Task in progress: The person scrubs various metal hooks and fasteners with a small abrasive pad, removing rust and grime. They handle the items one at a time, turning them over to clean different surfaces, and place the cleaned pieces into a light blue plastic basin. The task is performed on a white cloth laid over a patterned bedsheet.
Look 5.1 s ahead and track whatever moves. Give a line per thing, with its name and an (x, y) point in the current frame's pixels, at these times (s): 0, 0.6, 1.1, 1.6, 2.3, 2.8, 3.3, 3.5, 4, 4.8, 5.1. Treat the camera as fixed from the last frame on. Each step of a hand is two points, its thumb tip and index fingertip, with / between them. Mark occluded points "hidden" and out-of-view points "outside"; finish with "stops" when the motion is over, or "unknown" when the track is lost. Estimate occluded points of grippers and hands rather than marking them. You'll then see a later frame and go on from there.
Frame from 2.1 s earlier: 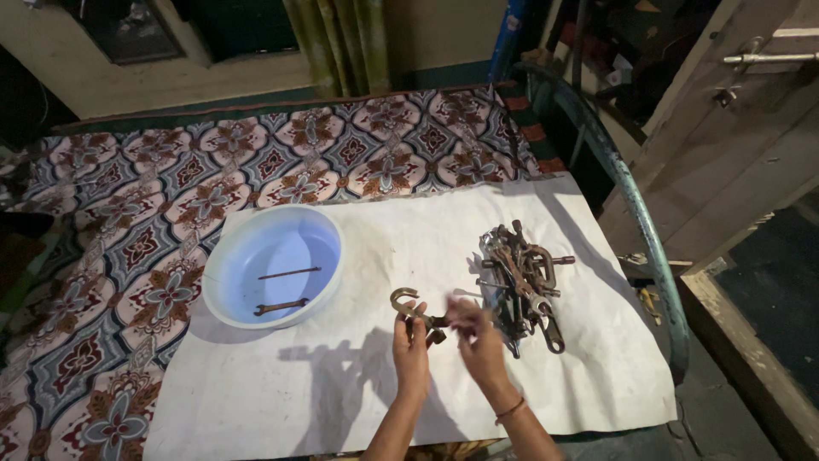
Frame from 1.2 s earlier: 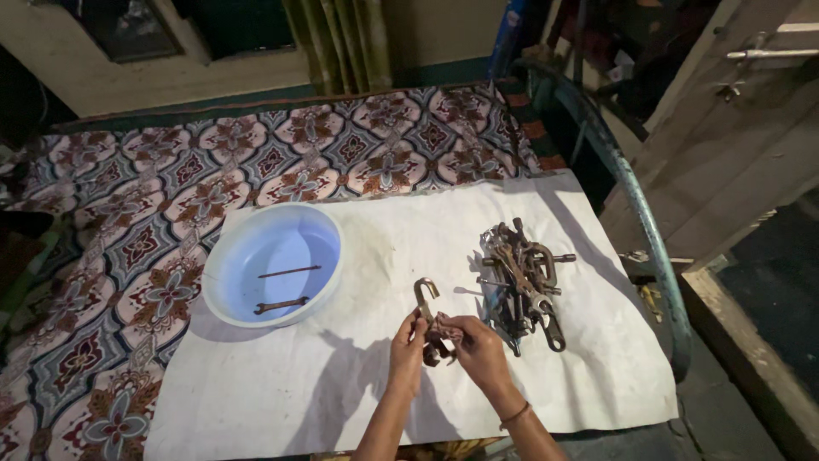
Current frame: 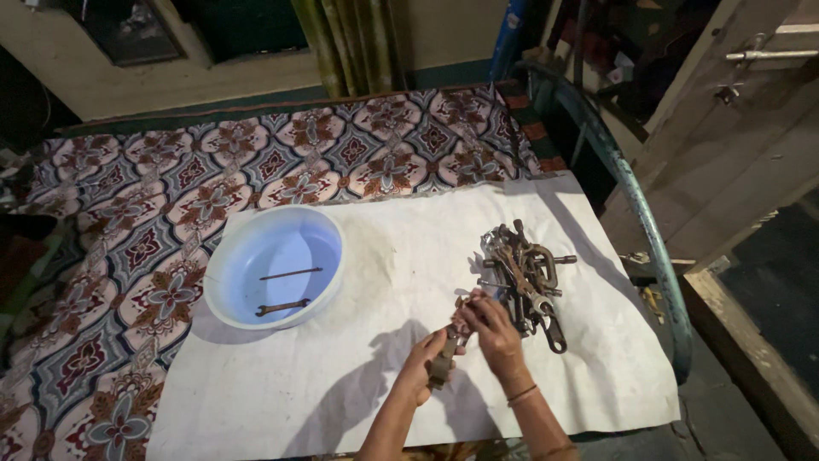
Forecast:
metal hook bracket: (450, 343) (452, 339) (457, 344) (452, 343) (443, 331) (431, 314) (433, 317) (432, 318) (414, 321) (410, 331) (413, 333)
small pinkish abrasive pad: (466, 314) (486, 312) (493, 315) (486, 321) (456, 326) (457, 322) (454, 339) (453, 338) (432, 332) (438, 338) (439, 344)
left hand: (440, 331)/(453, 331) (448, 333)/(456, 327) (450, 340)/(459, 337) (448, 328)/(446, 337) (439, 317)/(442, 310) (404, 313)/(408, 302) (405, 314)/(411, 305) (401, 313)/(407, 304) (376, 314)/(383, 304) stops
right hand: (476, 321)/(464, 309) (494, 317)/(487, 314) (497, 322)/(488, 312) (484, 317)/(474, 313) (454, 325)/(456, 317) (464, 341)/(456, 325) (453, 339)/(452, 320) (449, 333)/(448, 318) (434, 356)/(426, 332) (447, 359)/(443, 346) (440, 348)/(441, 335)

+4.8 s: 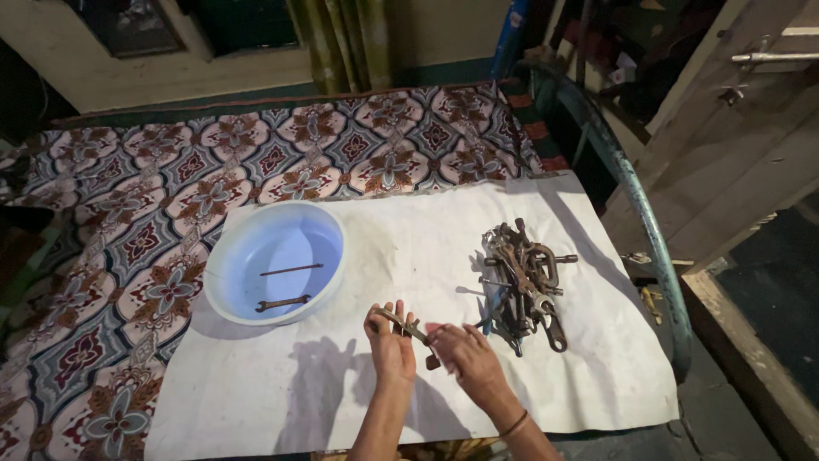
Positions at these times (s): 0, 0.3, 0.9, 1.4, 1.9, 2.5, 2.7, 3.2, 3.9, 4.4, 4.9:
metal hook bracket: (411, 329) (413, 331) (409, 335) (405, 334) (411, 325) (424, 324) (424, 324) (422, 321) (427, 315) (424, 322) (426, 323)
small pinkish abrasive pad: (439, 336) (440, 342) (443, 345) (441, 353) (440, 337) (460, 325) (458, 323) (455, 328) (474, 330) (459, 328) (477, 317)
left hand: (373, 314)/(376, 306) (377, 313)/(378, 305) (369, 317)/(372, 310) (361, 313)/(365, 307) (365, 314)/(374, 306) (412, 318)/(395, 310) (411, 319)/(394, 312) (398, 319)/(411, 313) (424, 322)/(406, 309) (415, 320)/(411, 323) (416, 319)/(417, 317)
right hand: (448, 357)/(444, 344) (441, 346)/(442, 333) (452, 344)/(450, 338) (444, 345)/(431, 343) (444, 342)/(443, 333) (475, 320)/(460, 310) (471, 319)/(451, 304) (454, 340)/(456, 332) (461, 330)/(465, 323) (452, 338)/(455, 316) (473, 316)/(472, 311)

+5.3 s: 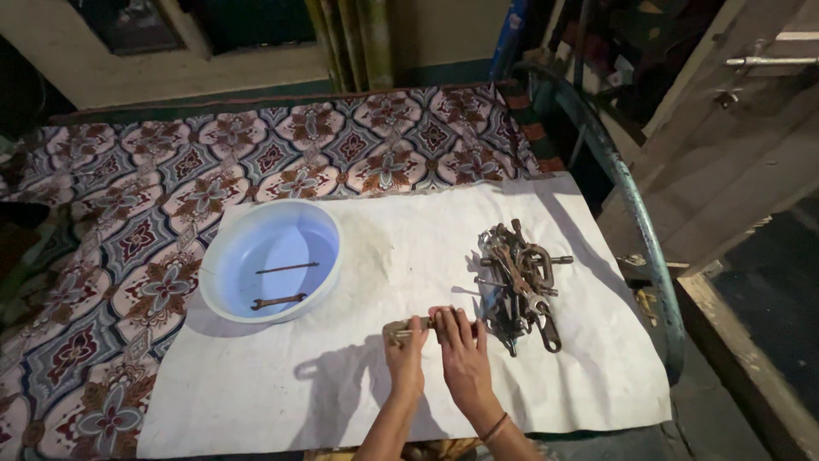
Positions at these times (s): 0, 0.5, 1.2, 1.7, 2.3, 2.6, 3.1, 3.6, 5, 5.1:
small pinkish abrasive pad: (443, 316) (439, 308) (459, 308) (466, 309) (433, 334) (437, 330) (446, 316) (446, 319) (461, 305) (450, 319)
left hand: (415, 322)/(409, 323) (404, 318)/(400, 314) (408, 322)/(414, 317) (408, 321)/(415, 314) (409, 322)/(417, 314) (415, 317)/(419, 299) stops
right hand: (448, 345)/(442, 312) (453, 333)/(441, 314) (472, 312)/(460, 296) (483, 306)/(466, 296) (439, 345)/(429, 326) (450, 333)/(443, 311) (451, 328)/(443, 312) (454, 329)/(448, 316) (466, 315)/(475, 307) (446, 326)/(445, 313)

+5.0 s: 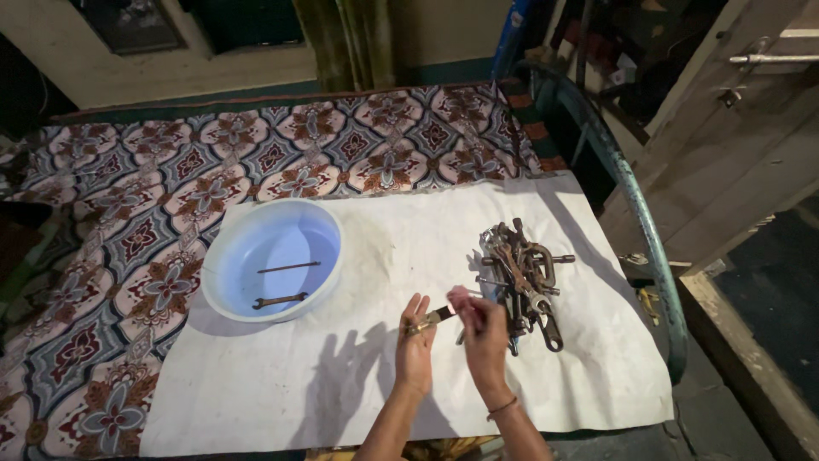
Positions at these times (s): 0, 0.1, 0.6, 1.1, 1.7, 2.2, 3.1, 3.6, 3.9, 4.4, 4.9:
small pinkish abrasive pad: (462, 303) (450, 317) (440, 323) (447, 308) (438, 337) (427, 334) (444, 317) (446, 306) (425, 348) (422, 328) (443, 331)
left hand: (409, 316)/(417, 297) (413, 317)/(421, 297) (408, 316)/(414, 297) (409, 319)/(411, 300) (408, 320)/(404, 298) (405, 319)/(394, 296) (403, 309)/(413, 308) (398, 313)/(407, 318) (382, 314)/(394, 308) stops
right hand: (467, 313)/(476, 305) (446, 324)/(446, 312) (439, 332)/(437, 316) (449, 323)/(444, 305) (440, 332)/(432, 316) (446, 348)/(426, 326) (440, 330)/(439, 308) (451, 324)/(444, 303) (436, 361)/(423, 337) (438, 347)/(428, 324) (441, 342)/(438, 325)

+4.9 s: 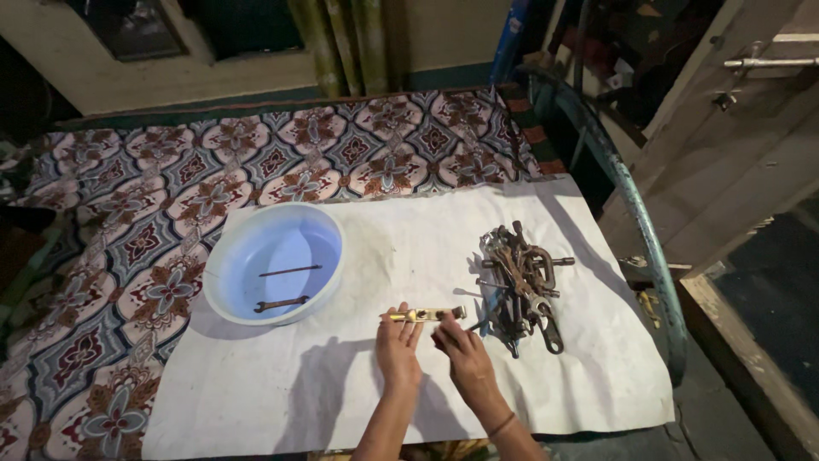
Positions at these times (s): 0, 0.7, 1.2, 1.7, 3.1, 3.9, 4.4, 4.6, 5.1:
metal hook bracket: (427, 315) (425, 318) (424, 317) (430, 318) (421, 331) (415, 319) (423, 321) stops
small pinkish abrasive pad: (444, 333) (453, 324) (459, 310) (467, 338) (451, 328) (447, 346) (450, 347) (452, 343) (453, 335)
left hand: (382, 318)/(393, 308) (388, 320)/(396, 313) (387, 320)/(398, 312) (383, 325)/(393, 311) (410, 317)/(421, 312) (423, 317)/(402, 301) (434, 324)/(416, 305) stops
right hand: (442, 344)/(439, 327) (461, 343)/(452, 316) (471, 327)/(464, 303) (479, 316)/(466, 317) (457, 341)/(450, 318) (450, 345)/(454, 347) (451, 339)/(454, 342) (460, 331)/(459, 335) (463, 321)/(457, 334)

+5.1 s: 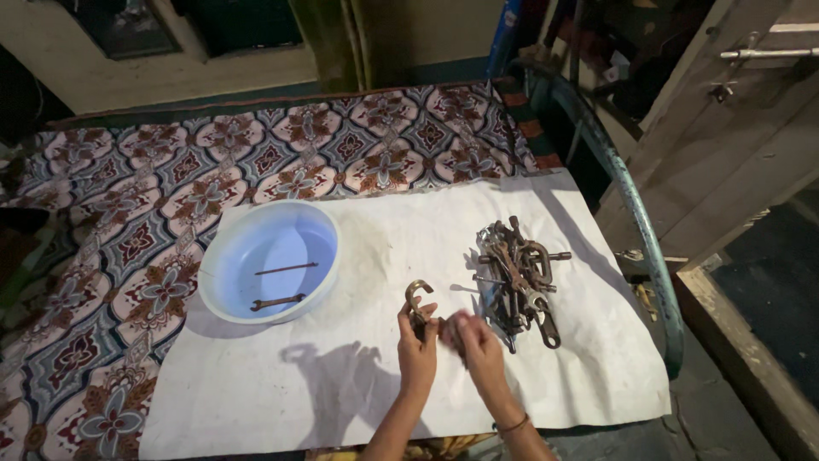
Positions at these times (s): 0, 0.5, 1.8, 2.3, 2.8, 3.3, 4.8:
metal hook bracket: (421, 318) (438, 321) (431, 324) (431, 322) (432, 325) (431, 322) (429, 306)
small pinkish abrasive pad: (450, 330) (449, 327) (458, 301) (464, 299) (465, 309) (462, 312) (432, 295)
left hand: (434, 319)/(417, 301) (439, 322)/(433, 303) (433, 335)/(432, 315) (430, 336)/(431, 314) (427, 332)/(434, 315) (431, 334)/(432, 314) (426, 297)/(434, 291)
right hand: (460, 317)/(454, 330) (464, 333)/(446, 316) (467, 316)/(459, 306) (464, 322)/(459, 308) (455, 330)/(450, 323) (468, 309)/(463, 307) (434, 307)/(427, 290)

